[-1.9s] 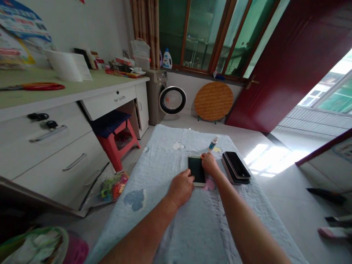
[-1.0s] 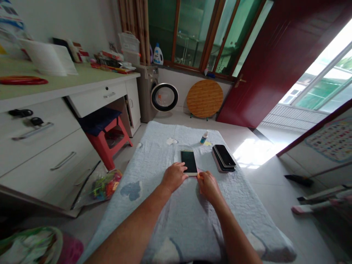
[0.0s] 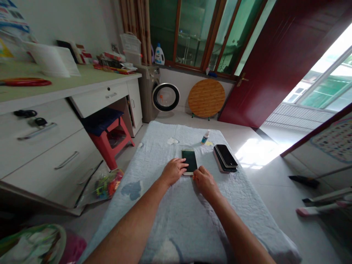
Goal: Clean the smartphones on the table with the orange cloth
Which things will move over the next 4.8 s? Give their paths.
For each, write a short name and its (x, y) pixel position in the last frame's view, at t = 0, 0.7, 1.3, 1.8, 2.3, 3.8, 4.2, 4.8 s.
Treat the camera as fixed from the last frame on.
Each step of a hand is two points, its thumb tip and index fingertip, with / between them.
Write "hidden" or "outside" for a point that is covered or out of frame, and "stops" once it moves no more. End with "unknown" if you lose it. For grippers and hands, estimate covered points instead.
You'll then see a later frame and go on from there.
small orange cloth: (194, 177) (186, 176) (186, 175) (189, 172) (188, 150) hidden hidden hidden
left hand: (185, 169)/(189, 166) (185, 169)/(188, 165) (185, 169)/(189, 165) (184, 170)/(186, 159) (184, 170)/(185, 154) (188, 181)/(185, 152) (186, 179)/(184, 151) (187, 180)/(180, 149)
right hand: (196, 176)/(194, 179) (190, 175)/(188, 178) (189, 175)/(186, 177) (191, 169)/(188, 173) (190, 150)/(188, 153) (182, 164)/(180, 165) (182, 176)/(182, 177) (182, 166)/(180, 168)

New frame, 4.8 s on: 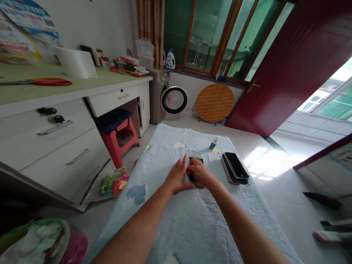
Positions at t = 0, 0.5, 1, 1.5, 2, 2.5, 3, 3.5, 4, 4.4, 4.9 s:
small orange cloth: hidden hidden (188, 160) (188, 158) (188, 156) (188, 154) (197, 154) (204, 161) (208, 180) (207, 186) (206, 185)
left hand: (193, 188)/(188, 155) (197, 188)/(194, 184) (196, 183)/(195, 182) (196, 184)/(194, 182) (195, 183)/(194, 182) (196, 184)/(195, 181) (194, 184)/(194, 182) (194, 184)/(196, 181) (195, 183)/(196, 179) (196, 183)/(197, 178) (192, 177)/(196, 174)
right hand: (188, 172)/(186, 174) (189, 170)/(188, 173) (189, 161)/(187, 163) (190, 166)/(187, 169) (189, 164)/(187, 166) (189, 154)/(187, 156) (200, 154)/(197, 156) (206, 163)/(203, 160) (209, 177)/(206, 185) (208, 187)/(205, 190) (208, 184)/(205, 186)

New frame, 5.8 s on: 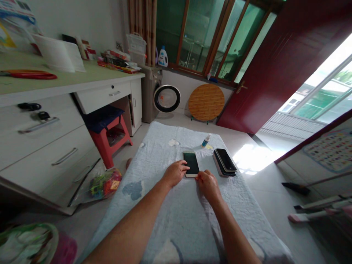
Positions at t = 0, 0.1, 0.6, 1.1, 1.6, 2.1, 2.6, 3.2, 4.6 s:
small orange cloth: (197, 177) (201, 178) (193, 166) (192, 155) (190, 170) (191, 152) (182, 153) (184, 166) (190, 163)
left hand: (185, 171)/(190, 169) (186, 172)/(190, 169) (189, 179)/(188, 164) (189, 178)/(188, 162) (189, 177)/(188, 163) (189, 178)/(188, 163) (189, 178)/(189, 164) (188, 177)/(186, 156) (189, 178)/(189, 164)
right hand: (200, 177)/(197, 179) (202, 176)/(200, 177) (194, 167)/(190, 168) (193, 156)/(189, 156) (192, 171)/(187, 171) (191, 152)/(188, 155) (186, 152)/(181, 153) (187, 165)/(181, 166) (193, 163)/(188, 163)

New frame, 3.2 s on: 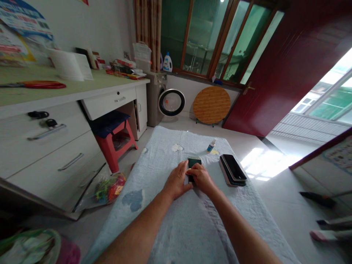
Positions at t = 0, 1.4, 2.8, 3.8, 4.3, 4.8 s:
small orange cloth: (188, 173) (194, 170) (205, 177) (206, 172) (196, 174) (196, 174)
left hand: (192, 185)/(190, 163) (193, 187)/(193, 171) (197, 190)/(194, 174) (193, 179)/(188, 162) (194, 190)/(189, 171) (196, 189)/(190, 173)
right hand: (191, 172)/(185, 174) (198, 170)/(192, 170) (205, 177)/(202, 180) (205, 173)/(204, 169) (200, 176)/(197, 175) (198, 176)/(195, 177)

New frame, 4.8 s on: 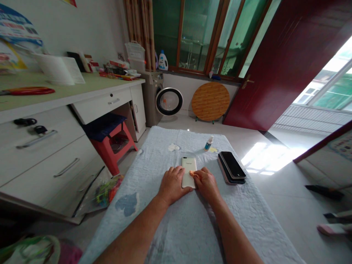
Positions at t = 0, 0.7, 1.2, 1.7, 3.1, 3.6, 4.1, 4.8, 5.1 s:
small orange cloth: (193, 174) (194, 175) (184, 185) (190, 189) (180, 188) (199, 188) (196, 177) (197, 164) (197, 178)
left hand: (193, 190)/(186, 173) (185, 189)/(187, 171) (186, 189)/(187, 170) (182, 178)/(187, 170) (184, 178)/(186, 170) (186, 184)/(186, 170) (188, 192)/(187, 170) stops
right hand: (195, 176)/(192, 176) (197, 176)/(193, 177) (189, 184)/(183, 185) (192, 190)/(189, 188) (184, 189)/(180, 188) (202, 190)/(197, 190) (198, 176)/(196, 179) (199, 159)/(196, 161) (198, 172)/(198, 174)

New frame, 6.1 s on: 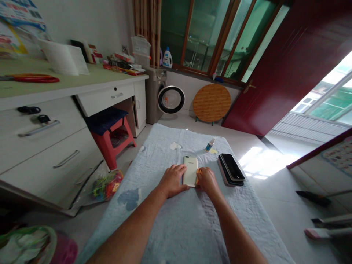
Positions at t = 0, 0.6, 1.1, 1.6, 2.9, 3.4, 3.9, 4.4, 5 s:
small orange cloth: (197, 177) (193, 159) (183, 157) (196, 160) (186, 160) (185, 161) (195, 160) (191, 165) (189, 156)
right hand: (200, 173)/(198, 176) (194, 157)/(192, 157) (184, 157)/(182, 157) (197, 158)/(195, 161) (186, 160)/(185, 162) (186, 162)/(183, 163) (195, 160)/(192, 162) (191, 165)/(188, 166) (192, 156)/(188, 157)

